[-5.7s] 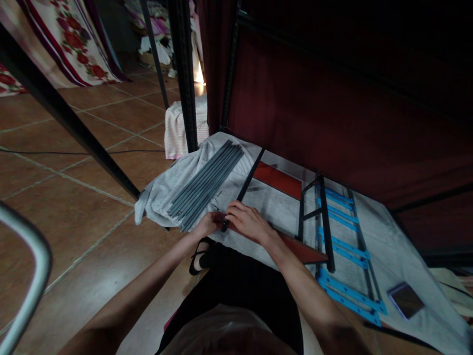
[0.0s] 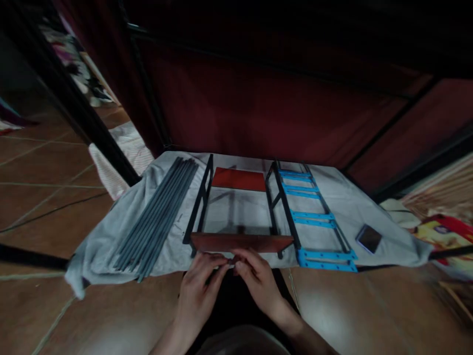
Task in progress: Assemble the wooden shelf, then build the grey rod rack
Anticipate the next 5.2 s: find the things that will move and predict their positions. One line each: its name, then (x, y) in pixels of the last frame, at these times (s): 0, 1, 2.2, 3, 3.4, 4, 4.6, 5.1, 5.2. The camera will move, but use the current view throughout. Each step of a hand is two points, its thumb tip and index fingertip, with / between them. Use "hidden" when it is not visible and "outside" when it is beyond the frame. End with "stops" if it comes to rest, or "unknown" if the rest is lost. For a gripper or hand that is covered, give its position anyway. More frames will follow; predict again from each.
small metal hex key: (230, 262) (312, 235) (307, 235) (303, 240) (301, 240) (300, 237) stops
left hand: (223, 266)/(226, 265) (300, 248)/(298, 227) (291, 238)/(289, 234) (288, 237)/(288, 234) (287, 237)/(288, 234) (287, 237)/(288, 235) (289, 238)/(291, 235) (289, 237)/(290, 232) (288, 237)/(290, 230)
right hand: (240, 265)/(232, 255) (320, 237)/(309, 236) (313, 234)/(302, 234) (308, 236)/(300, 241) (307, 234)/(300, 244) (303, 238)/(299, 238) (302, 238)/(296, 234) (302, 236)/(296, 238) (302, 235)/(296, 239)

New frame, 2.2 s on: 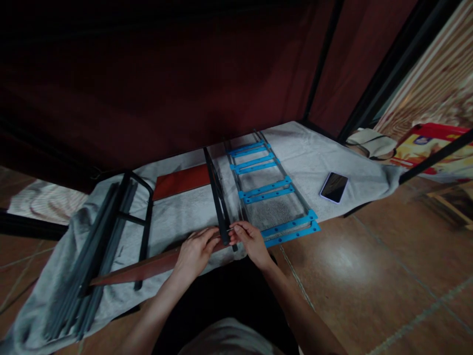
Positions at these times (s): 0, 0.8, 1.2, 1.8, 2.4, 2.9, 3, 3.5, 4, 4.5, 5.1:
left hand: (216, 238)/(220, 232) (214, 239)/(221, 232) (214, 238)/(220, 231) (214, 239)/(221, 233) (214, 240)/(220, 233) (214, 238)/(219, 230) (213, 239)/(218, 228) (212, 239)/(218, 234) (224, 247)/(223, 222) (223, 247)/(224, 222) (220, 247)/(217, 216)
right hand: (234, 227)/(229, 228) (231, 230)/(230, 236) (230, 228)/(231, 240) (228, 234)/(227, 234) (228, 233)/(225, 229) (225, 232)/(225, 235) (226, 231)/(226, 236) (226, 228)/(229, 240) (231, 226)/(226, 235) (225, 229)/(226, 238) (227, 229)/(227, 237)

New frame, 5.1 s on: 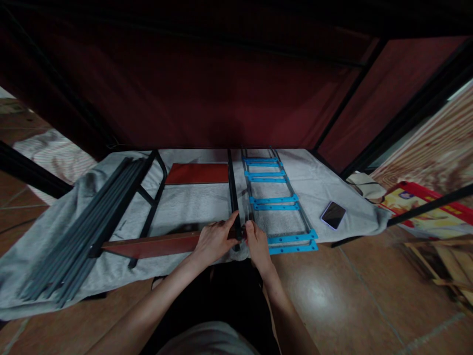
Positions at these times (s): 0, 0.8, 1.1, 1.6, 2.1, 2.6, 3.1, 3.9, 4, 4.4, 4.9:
small metal hex key: (244, 230) (244, 228) (244, 227) (242, 227) (241, 228) (242, 227) (242, 227) (242, 225) (243, 225) (245, 226) (241, 241)
left hand: (235, 240)/(237, 212) (235, 240)/(237, 212) (235, 240)/(237, 212) (236, 240)/(237, 213) (237, 240)/(237, 213) (236, 241)/(237, 213) (236, 240)/(237, 213) (236, 241)/(239, 214) (237, 241)/(242, 216) (233, 236)/(244, 222) (232, 230)/(242, 225)
right hand: (247, 224)/(242, 232) (247, 223)/(242, 229) (247, 223)/(242, 232) (246, 224)/(243, 227) (242, 227)/(241, 231) (243, 228)/(240, 231) (243, 229)/(241, 230) (241, 226)/(241, 233) (241, 226)/(238, 229) (247, 226)/(242, 233) (243, 243)/(238, 241)

